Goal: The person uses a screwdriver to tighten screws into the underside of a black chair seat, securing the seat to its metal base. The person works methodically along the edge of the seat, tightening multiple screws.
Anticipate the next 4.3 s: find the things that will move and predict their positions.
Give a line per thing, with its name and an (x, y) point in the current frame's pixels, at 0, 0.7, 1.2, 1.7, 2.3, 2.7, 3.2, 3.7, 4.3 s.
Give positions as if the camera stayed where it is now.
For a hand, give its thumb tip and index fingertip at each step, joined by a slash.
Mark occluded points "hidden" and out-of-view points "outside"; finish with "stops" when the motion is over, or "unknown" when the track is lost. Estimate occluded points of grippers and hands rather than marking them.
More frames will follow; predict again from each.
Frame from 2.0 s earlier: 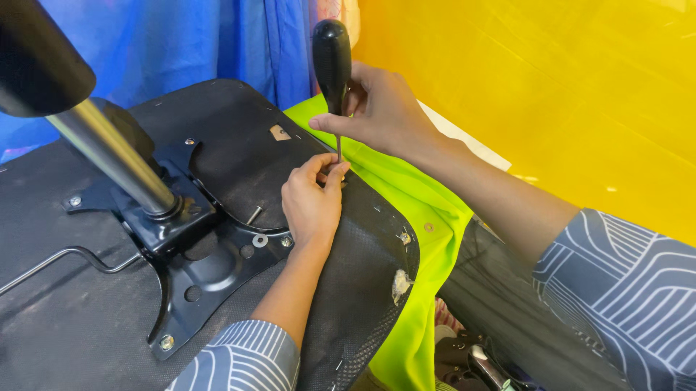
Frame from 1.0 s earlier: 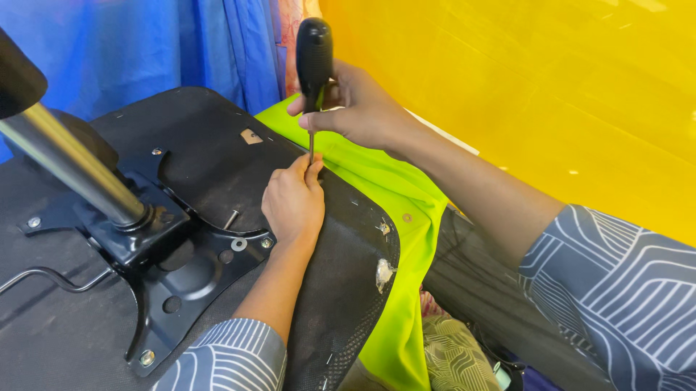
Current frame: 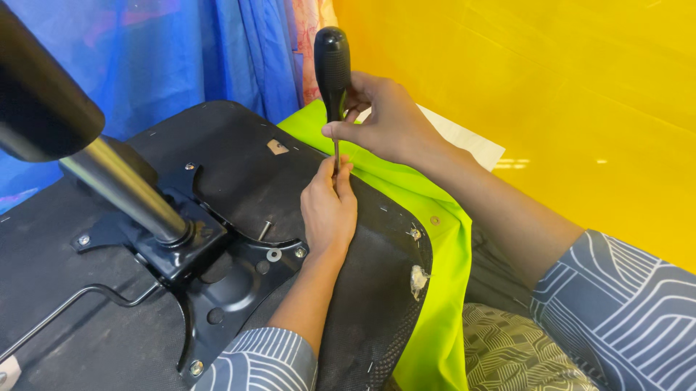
black-handled screwdriver: (334, 91) (350, 89) (350, 91) (365, 86) (350, 91) (331, 94) (362, 83) (366, 87) (349, 92)
left hand: (346, 169)/(344, 160) (340, 171)/(342, 157) (350, 172)/(347, 165) (357, 180)/(348, 161) (349, 175)/(345, 162) (352, 174)/(346, 161) (349, 171)/(348, 156) (348, 170)/(347, 158) (357, 175)/(339, 164)
right hand: (329, 134)/(333, 103) (343, 135)/(332, 101) (334, 135)/(342, 102) (348, 125)/(355, 103) (326, 120)/(345, 102) (332, 133)/(335, 107) (333, 129)/(358, 96) (356, 124)/(359, 98) (336, 129)/(361, 105)

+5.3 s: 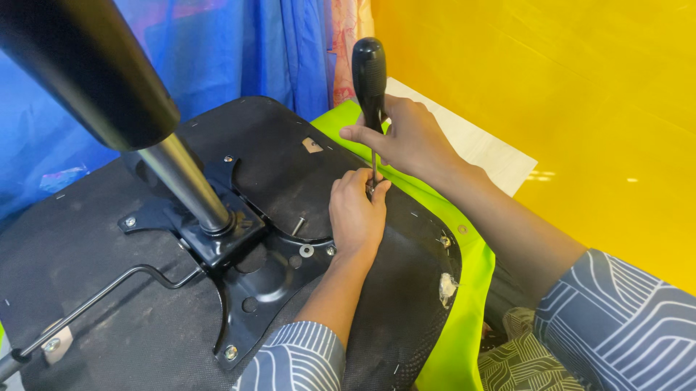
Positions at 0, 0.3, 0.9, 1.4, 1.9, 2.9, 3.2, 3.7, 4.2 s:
black-handled screwdriver: (371, 100) (365, 102) (389, 104) (393, 95) (401, 95) (378, 94) (395, 98) (381, 99) (404, 107)
left hand: (385, 185)/(375, 180) (380, 181)/(374, 178) (378, 188)/(380, 180) (382, 177)/(380, 172) (392, 182)/(377, 161) (386, 179)/(380, 164) (383, 182)/(383, 167) (382, 176)/(381, 166) (388, 181)/(379, 174)
right hand: (346, 138)/(368, 131) (363, 141)/(363, 124) (370, 139)/(379, 113) (378, 135)/(387, 110) (390, 129)/(398, 102) (371, 128)/(377, 95) (381, 140)/(388, 117) (372, 129)/(392, 87) (375, 142)/(394, 125)

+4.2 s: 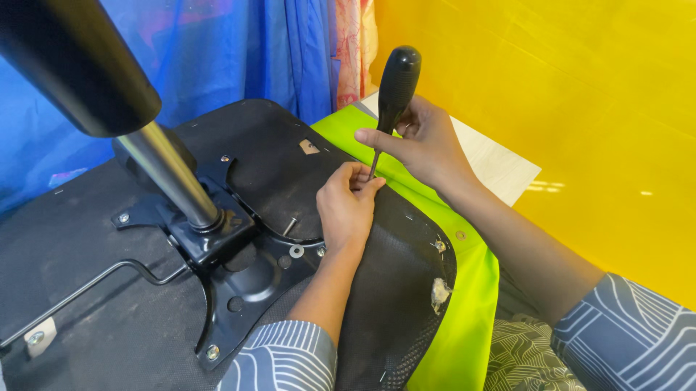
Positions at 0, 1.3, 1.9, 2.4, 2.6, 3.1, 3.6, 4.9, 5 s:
black-handled screwdriver: (393, 104) (385, 104) (388, 101) (396, 98) (403, 99) (408, 111) (381, 99) (381, 102) (375, 101)
right hand: (363, 139)/(384, 122) (361, 138)/(370, 118) (362, 141)/(389, 115) (378, 142)/(383, 121) (378, 145)/(398, 126) (370, 148)/(381, 115) (363, 147)/(369, 116) (372, 145)/(369, 103) (373, 143)/(367, 105)

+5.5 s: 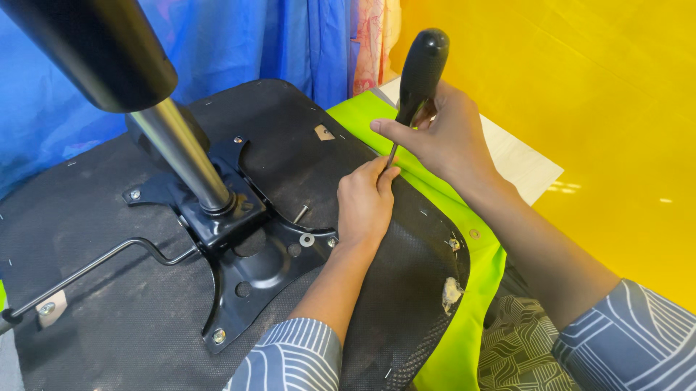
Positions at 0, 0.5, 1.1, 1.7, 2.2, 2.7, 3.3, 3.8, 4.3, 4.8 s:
black-handled screwdriver: (414, 91) (401, 93) (410, 87) (381, 96) (377, 100) (373, 97) (383, 104) (383, 101) (395, 99) (395, 96)
left hand: (395, 167)/(393, 156) (383, 180)/(393, 154) (389, 169)/(390, 155) (391, 165)/(387, 158) (391, 169)/(392, 162) (390, 175)/(390, 159) (392, 171)/(388, 163) (392, 173)/(392, 165) (389, 177)/(391, 171) (398, 171)/(386, 167)
right hand: (381, 133)/(409, 112) (390, 136)/(386, 90) (373, 130)/(383, 96) (374, 139)/(384, 110) (385, 139)/(367, 109) (373, 149)/(376, 111) (410, 148)/(376, 110) (395, 150)/(379, 111) (405, 128)/(379, 78) (404, 128)/(385, 98)

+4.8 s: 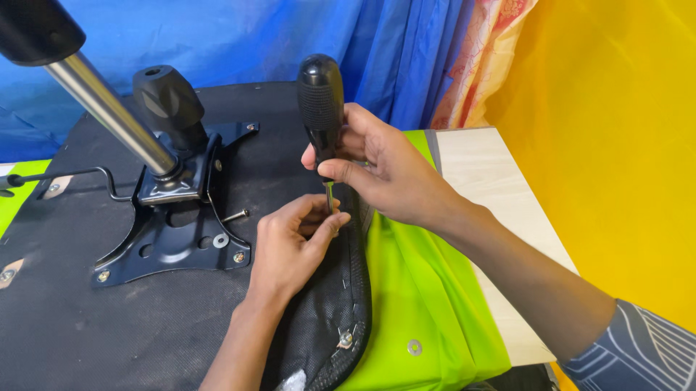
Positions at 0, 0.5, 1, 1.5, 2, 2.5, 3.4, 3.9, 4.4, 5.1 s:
black-handled screwdriver: (324, 130) (313, 143) (319, 139) (324, 142) (307, 140) (322, 124) (321, 119) (324, 124) (304, 134) (303, 129)
left hand: (341, 216)/(335, 206) (341, 220)/(335, 218) (341, 219)/(341, 213) (340, 220)/(338, 206) (329, 214)/(329, 208) (326, 213)/(333, 192) (334, 218)/(340, 201) (329, 222)/(337, 201) (335, 220)/(334, 213) (327, 223)/(334, 210)
right hand: (321, 170)/(313, 129) (317, 188)/(315, 138) (333, 181)/(309, 146) (326, 188)/(323, 141) (266, 170)/(280, 163) (260, 114)/(299, 142) (268, 113)/(305, 135) (285, 175)/(285, 151) (277, 170)/(313, 155) (254, 159)/(270, 143)

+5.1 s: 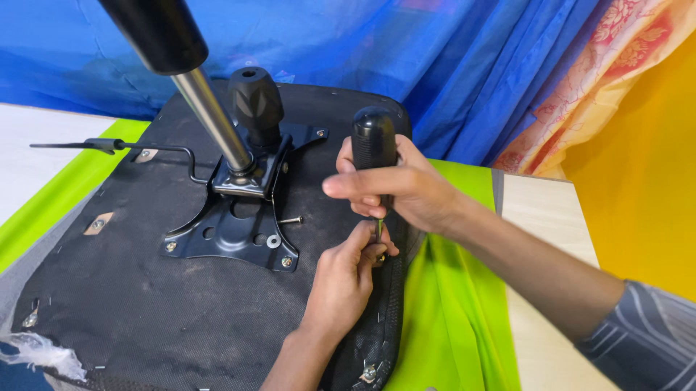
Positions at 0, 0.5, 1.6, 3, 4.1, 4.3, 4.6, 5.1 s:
black-handled screwdriver: (375, 165) (386, 167) (351, 188) (382, 177) (385, 174) (388, 170) (369, 174) (365, 161)
right hand: (323, 187)/(340, 172) (363, 213)/(378, 186) (305, 220)/(323, 203) (338, 213)/(362, 197) (341, 200)/(358, 189) (378, 226)/(360, 212) (373, 220)/(383, 205) (350, 183)/(373, 178)

